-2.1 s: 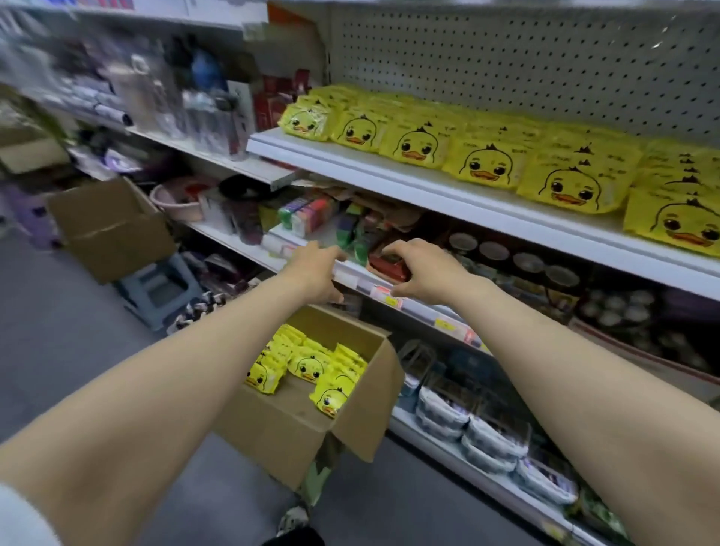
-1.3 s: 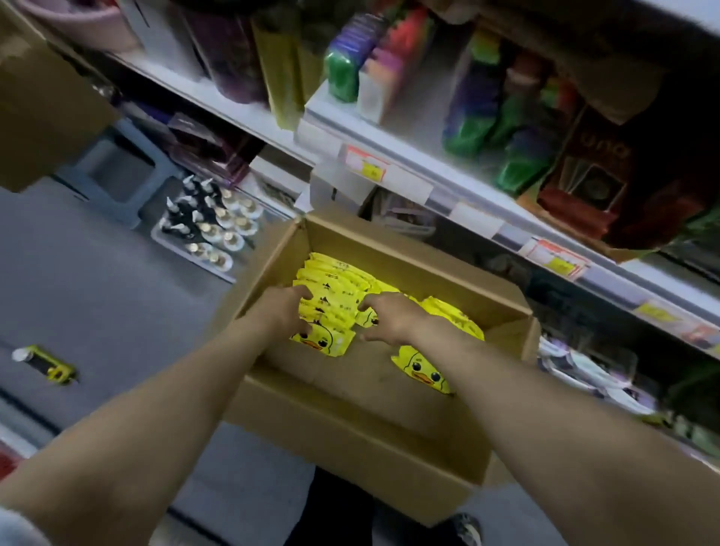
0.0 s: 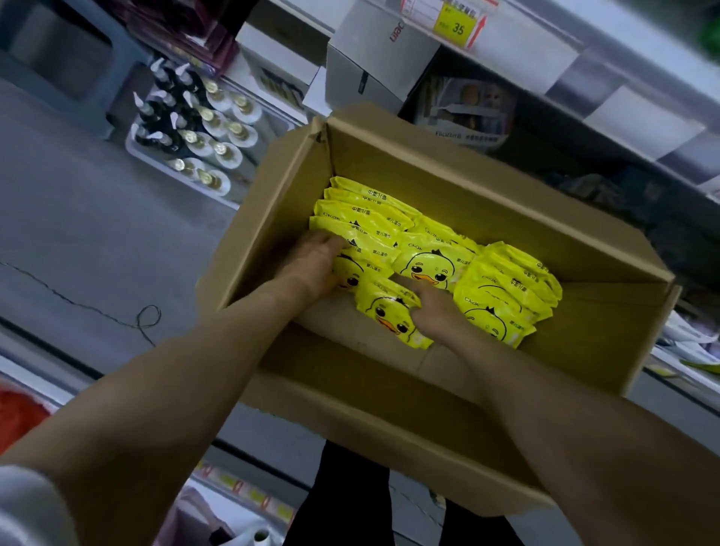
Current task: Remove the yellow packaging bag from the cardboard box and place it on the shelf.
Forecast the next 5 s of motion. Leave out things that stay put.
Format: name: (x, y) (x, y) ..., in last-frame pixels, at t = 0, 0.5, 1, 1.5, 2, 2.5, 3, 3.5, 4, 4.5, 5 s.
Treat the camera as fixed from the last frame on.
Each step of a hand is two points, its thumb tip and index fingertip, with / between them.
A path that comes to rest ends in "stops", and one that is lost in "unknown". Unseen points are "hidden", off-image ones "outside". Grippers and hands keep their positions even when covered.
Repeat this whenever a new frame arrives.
yellow duck wipes pack: (351, 270) (339, 298) (389, 319) outside hidden hidden hidden hidden hidden hidden hidden
yellow duck wipes pack: (391, 310) (392, 325) (447, 348) outside hidden hidden hidden hidden hidden hidden hidden
left hand: (341, 278)/(345, 243) (339, 315)/(330, 283) (403, 324)/(388, 302) outside unknown
right hand: (415, 310)/(400, 288) (405, 348)/(415, 326) (460, 367)/(467, 334) outside unknown

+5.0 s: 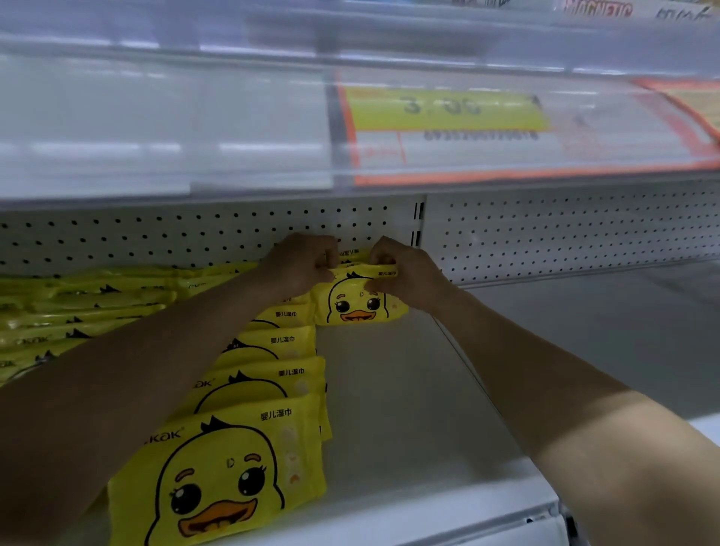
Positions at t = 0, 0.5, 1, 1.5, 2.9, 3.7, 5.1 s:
yellow duck wipes pack: (358, 296) (355, 291) (362, 281) stops
left hand: (330, 280)/(330, 271) (327, 270)/(324, 266) (337, 278)/(324, 244) (282, 437)/(237, 361) unknown
right hand: (370, 291)/(376, 270) (373, 268)/(374, 263) (386, 280)/(386, 239) (371, 399)/(335, 319) unknown

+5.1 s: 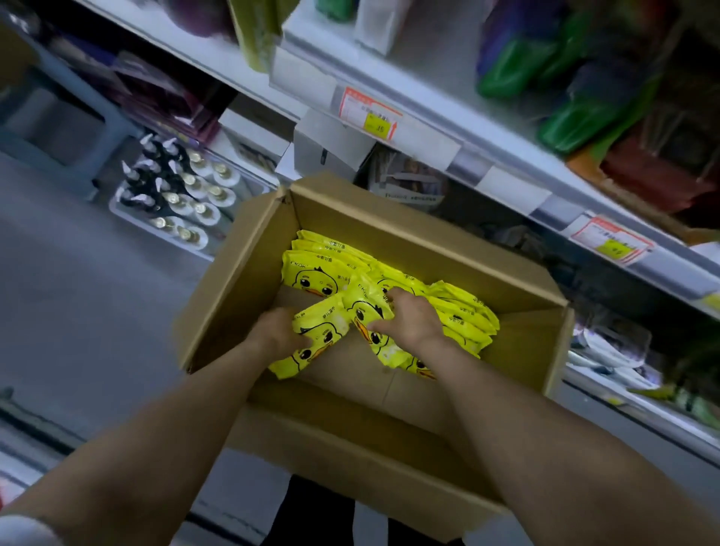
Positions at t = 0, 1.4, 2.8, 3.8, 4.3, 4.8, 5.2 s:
yellow duck wipes pack: (312, 335) hidden hidden outside hidden hidden hidden
yellow duck wipes pack: (376, 321) hidden hidden hidden hidden hidden outside

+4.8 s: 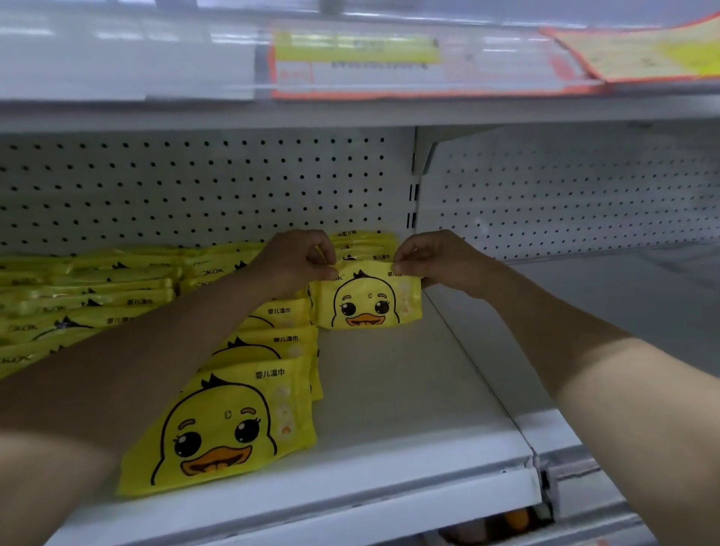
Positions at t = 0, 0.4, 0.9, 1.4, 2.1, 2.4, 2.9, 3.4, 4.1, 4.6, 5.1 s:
left hand: (339, 278)/(333, 263) (330, 268)/(323, 266) (333, 259)/(331, 252) (340, 256)/(338, 252) (341, 246)/(320, 227) (304, 265)/(274, 231) outside unknown
right hand: (397, 272)/(397, 269) (382, 260)/(387, 261) (384, 248)/(384, 245) (381, 250)/(382, 250) (398, 243)/(398, 221) (381, 258)/(370, 219) outside unknown

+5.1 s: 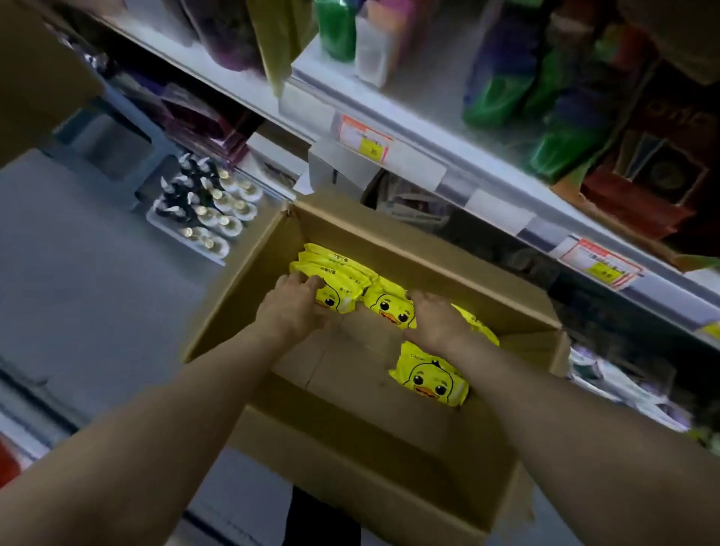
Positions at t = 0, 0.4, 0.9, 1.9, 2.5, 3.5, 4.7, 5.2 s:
yellow duck wipes pack: (332, 294) (334, 293) (324, 341) (413, 360) hidden hidden hidden hidden
yellow duck wipes pack: (390, 304) (388, 303) (371, 334) (535, 373) hidden hidden hidden hidden
left hand: (326, 319)/(320, 279) (323, 305)/(325, 269) (323, 333)/(320, 299) (429, 392)/(419, 360) unknown
right hand: (400, 330)/(408, 295) (391, 318)/(408, 295) (380, 337)/(390, 308) (535, 410)/(552, 378) unknown

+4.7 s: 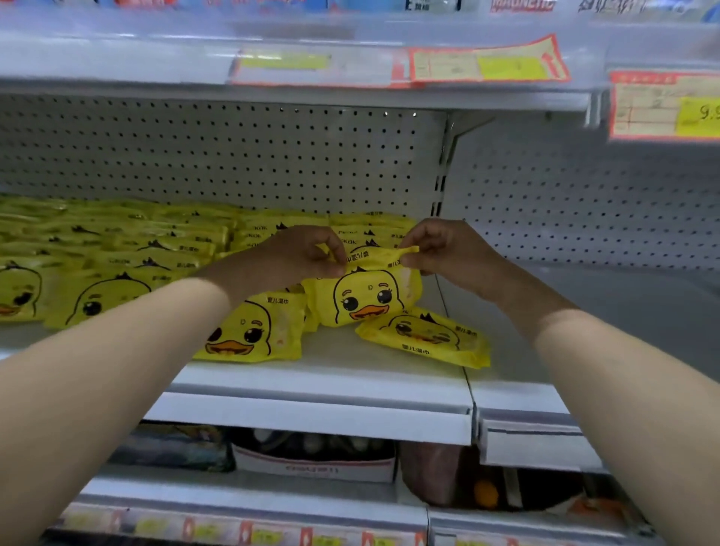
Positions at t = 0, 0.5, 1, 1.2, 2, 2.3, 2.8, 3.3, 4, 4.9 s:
yellow duck wipes pack: (366, 289) (375, 270) (375, 274) (375, 274) (383, 255) stops
yellow duck wipes pack: (425, 337) (425, 337) (425, 337) (425, 337) (420, 334) (407, 305) (389, 313) (374, 291) (386, 288) (384, 264)
left hand: (348, 272)/(346, 262) (351, 236)/(338, 235) (368, 278)/(363, 229) (370, 277)/(365, 228) (414, 296)/(410, 292) (391, 288)/(389, 272) (372, 281)/(367, 281) (365, 274)/(355, 249) (353, 299)/(351, 235) outside
right hand: (403, 261)/(404, 251) (420, 241)/(427, 244) (382, 269)/(396, 228) (390, 272)/(405, 223) (455, 326)/(458, 312) (448, 290)/(451, 267) (435, 284)/(441, 287) (395, 282)/(410, 265) (383, 293)/(402, 234) outside/(8, 519)

